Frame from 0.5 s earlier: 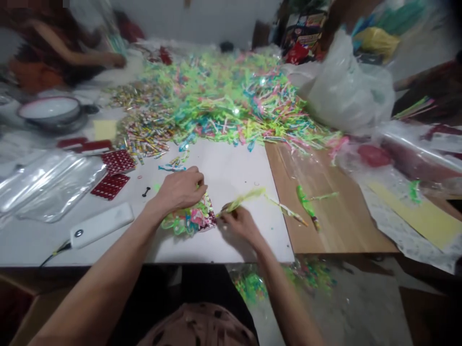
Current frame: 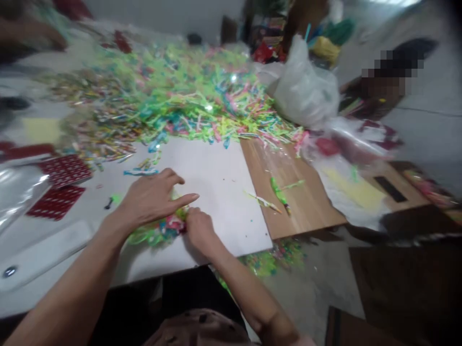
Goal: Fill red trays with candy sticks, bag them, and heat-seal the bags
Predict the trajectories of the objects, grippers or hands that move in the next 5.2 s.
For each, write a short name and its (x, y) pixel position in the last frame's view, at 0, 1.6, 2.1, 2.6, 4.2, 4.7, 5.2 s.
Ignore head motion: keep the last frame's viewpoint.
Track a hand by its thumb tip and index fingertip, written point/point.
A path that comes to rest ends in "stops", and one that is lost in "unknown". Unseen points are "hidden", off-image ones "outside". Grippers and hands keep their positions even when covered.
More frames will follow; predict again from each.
red tray filled with candy sticks: (159, 225) (194, 214) (180, 207) stops
clear plastic bag: (16, 195) (16, 195) (9, 204) outside (196, 139) (198, 132) (202, 152)
left hand: (193, 195)/(183, 187) (91, 179)/(90, 176) outside outside (143, 5)/(141, 27) (136, 29)/(131, 38) (186, 96)/(177, 72)
right hand: (194, 221)/(191, 219) (204, 210)/(205, 208) (169, 178)/(163, 162) (165, 150)/(166, 145) unknown

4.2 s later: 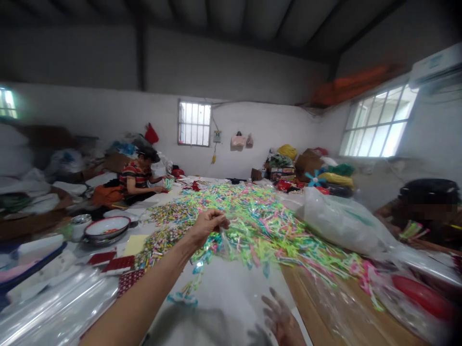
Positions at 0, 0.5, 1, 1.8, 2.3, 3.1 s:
clear plastic bag: (235, 264) (235, 255) (235, 282) (224, 301) (233, 294) (230, 334)
left hand: (226, 215)/(222, 217) (218, 212)/(214, 214) (237, 244)/(232, 227) (227, 269)/(223, 271) (217, 296)/(213, 294) outside

